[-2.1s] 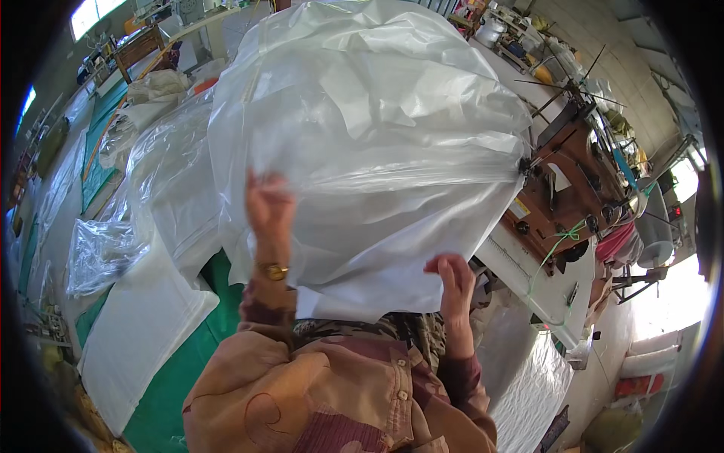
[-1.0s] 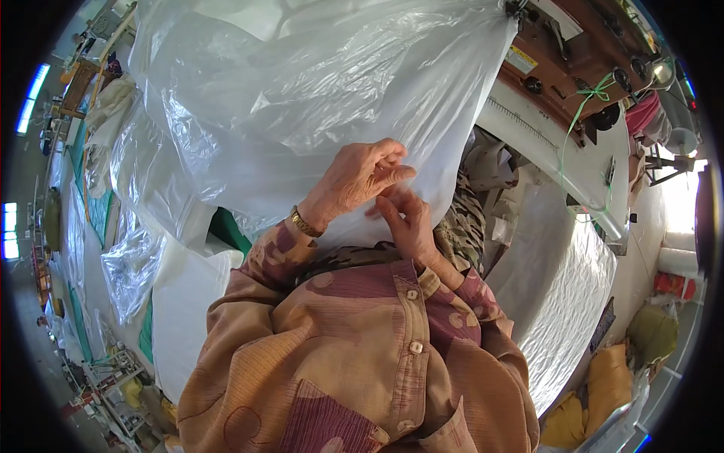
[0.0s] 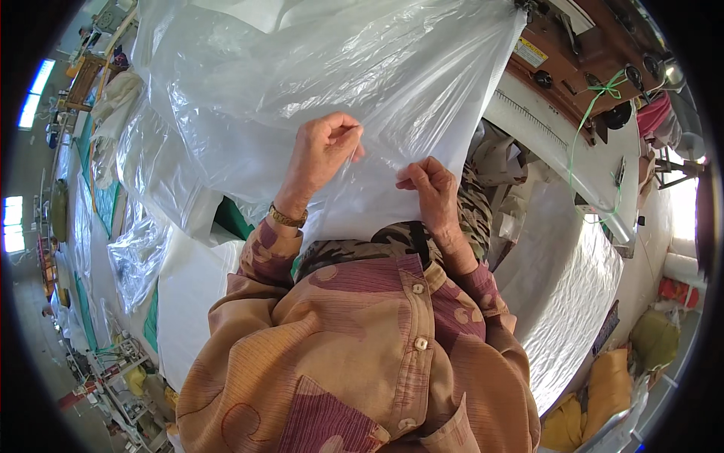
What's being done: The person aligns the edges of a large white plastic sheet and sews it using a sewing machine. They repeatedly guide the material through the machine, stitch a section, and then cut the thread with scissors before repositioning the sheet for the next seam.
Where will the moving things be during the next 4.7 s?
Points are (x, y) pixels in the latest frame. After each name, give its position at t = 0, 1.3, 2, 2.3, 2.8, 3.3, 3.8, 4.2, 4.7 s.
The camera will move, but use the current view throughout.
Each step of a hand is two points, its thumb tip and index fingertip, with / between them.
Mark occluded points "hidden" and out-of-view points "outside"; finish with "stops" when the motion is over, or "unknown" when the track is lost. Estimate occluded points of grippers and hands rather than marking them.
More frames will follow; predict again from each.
large white plastic sheet with clear liner: (317, 96) (297, 87) (309, 46) (326, 22) (345, 3) (330, 4) (326, 8) outside outside
left hand: (360, 128)/(361, 134) (416, 190)/(415, 181) (403, 194)/(414, 159) (417, 197)/(436, 178) (401, 193)/(423, 178) (404, 192)/(422, 175) (412, 184)/(428, 172) (430, 157)/(446, 148) (475, 75)/(480, 72)
right hand: (411, 166)/(405, 175) (379, 242)/(389, 246) (334, 132)/(330, 134) (498, 54)/(491, 65) (503, 36)/(480, 43) (446, 28)/(476, 38) (490, 39)/(484, 56) (500, 36)/(487, 53) (499, 38)/(483, 49)

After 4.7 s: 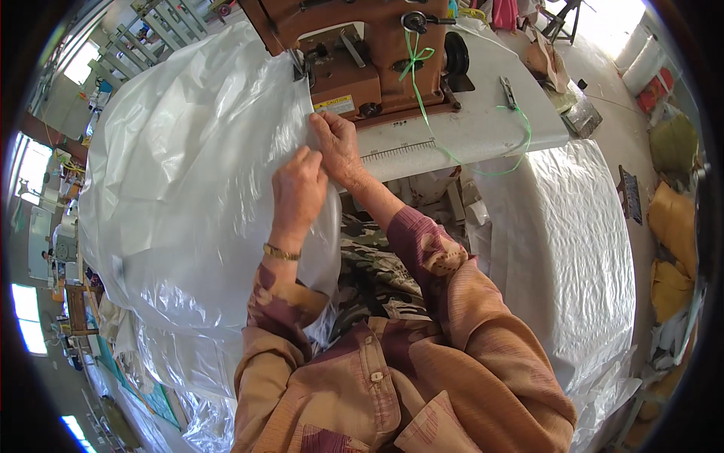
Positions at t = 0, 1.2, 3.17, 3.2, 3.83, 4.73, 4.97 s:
large white plastic sheet with clear liner: (204, 176) (235, 250) (210, 232) (210, 232) (207, 192) (200, 189) (200, 200)
left hand: (317, 165)/(318, 159) (329, 289)/(318, 281) (325, 336)/(329, 312) (328, 334)/(332, 311) (338, 277)/(345, 262) (322, 157)/(324, 142) (375, 253)/(380, 231)
right hand: (312, 115)/(312, 133) (388, 294)/(387, 285) (300, 217)/(299, 225) (312, 189)/(309, 206) (308, 125)/(317, 136) (312, 115)/(314, 132) (316, 127)/(319, 138)

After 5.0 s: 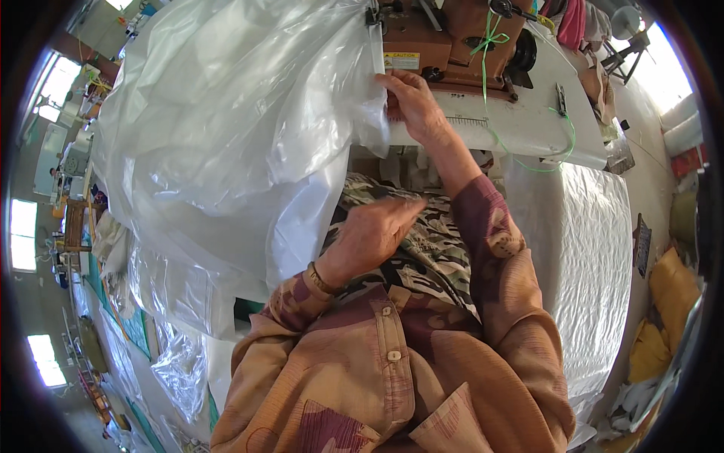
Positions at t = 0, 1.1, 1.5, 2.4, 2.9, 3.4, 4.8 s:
large white plastic sheet with clear liner: (235, 119) (220, 133) (222, 121) (226, 160) (226, 143) (214, 115) (209, 94)
left hand: (404, 214)/(414, 194) (378, 153)/(380, 136) (385, 169)/(401, 168) (389, 132)/(390, 133) (427, 192)/(424, 163) (378, 136)/(379, 128) (367, 42)/(365, 45)
right hand: (376, 76)/(375, 87) (386, 127)/(379, 139) (388, 132)/(384, 148) (402, 130)/(406, 129) (381, 103)/(378, 115) (391, 89)/(393, 77) (378, 52)/(377, 40)

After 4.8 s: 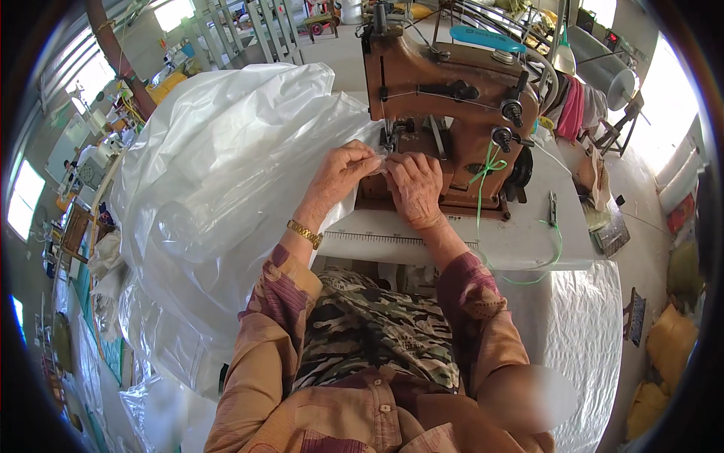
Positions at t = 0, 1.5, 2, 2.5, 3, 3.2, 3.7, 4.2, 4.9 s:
large white plastic sheet with clear liner: (232, 187) (233, 185) (224, 185) (226, 184) (226, 184) (225, 186) (217, 197) (233, 202) (235, 203)
left hand: (378, 162)/(376, 164) (379, 159)/(370, 155) (376, 154)/(375, 152) (375, 147)/(376, 143) (376, 142)/(376, 139) (377, 142)/(376, 139) (300, 127)/(287, 115) (280, 171)/(278, 175) (277, 170)/(278, 174)
right hand: (387, 173)/(387, 162) (393, 167)/(392, 156) (388, 173)/(393, 157) (381, 174)/(396, 150) (377, 176)/(399, 148) (377, 176)/(398, 148) (378, 180)/(390, 156) (344, 9)/(367, 1) outside

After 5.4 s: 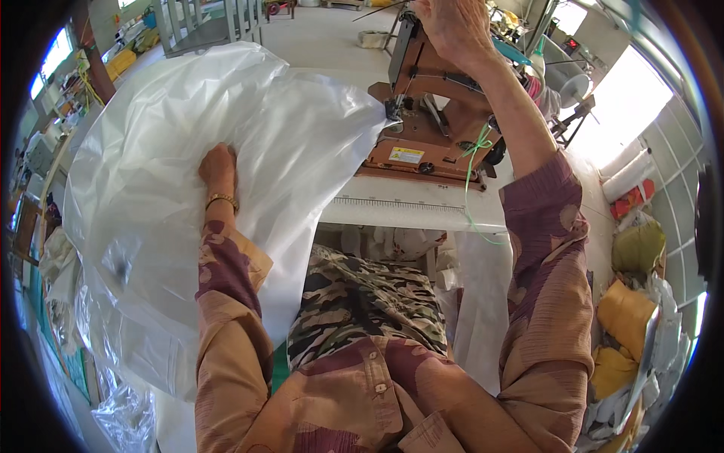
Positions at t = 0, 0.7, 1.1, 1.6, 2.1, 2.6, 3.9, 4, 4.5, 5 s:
large white plastic sheet with clear liner: (204, 181) (220, 222) (234, 224) (220, 227) (215, 226) (240, 228) (241, 242) (245, 242) (252, 245) (257, 241)
left hand: (226, 150)/(225, 155) (243, 284)/(246, 284) (352, 139)/(349, 131) (360, 122)/(356, 127) (360, 120)/(357, 124) (340, 190)/(343, 174) (256, 204)/(242, 181) (276, 218)/(260, 195) (290, 261)/(290, 277) (276, 259)/(271, 272)
right hand: outside/(427, 5) (405, 6)/(412, 5) (405, 5)/(411, 6) (401, 7)/(408, 8) outside (354, 220)/(347, 212) (389, 260)/(396, 260) (389, 255)/(396, 257) (345, 218)/(325, 223) (343, 280)/(333, 286)

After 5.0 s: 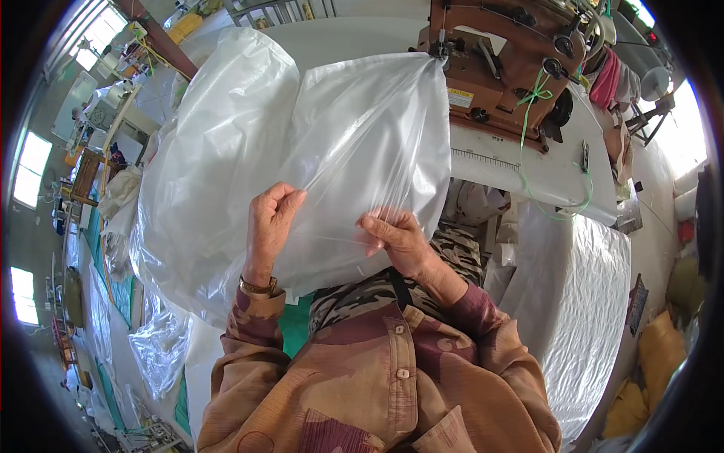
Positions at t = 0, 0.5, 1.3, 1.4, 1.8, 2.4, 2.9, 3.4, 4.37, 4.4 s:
large white plastic sheet with clear liner: (283, 170) (294, 173) (282, 177) (283, 177) (280, 182) (270, 183) (267, 201) (275, 182) (298, 139) (294, 140)
left hand: (302, 190)/(297, 204) (387, 220)/(382, 194) (396, 229)/(391, 229) (398, 234)/(395, 233) (395, 236)/(395, 232) (344, 229)/(346, 223) (365, 250)/(374, 229) (382, 252)/(385, 222) (411, 153)/(418, 143) (414, 144)/(421, 134)
right hand: (364, 219)/(356, 226) (367, 254)/(367, 257) (403, 249)/(405, 248) (396, 259)/(401, 260) (386, 271)/(396, 274) (339, 196)/(335, 186) (428, 129)/(431, 129) (427, 79)/(423, 98) (428, 93)/(425, 116) (430, 92)/(426, 117)

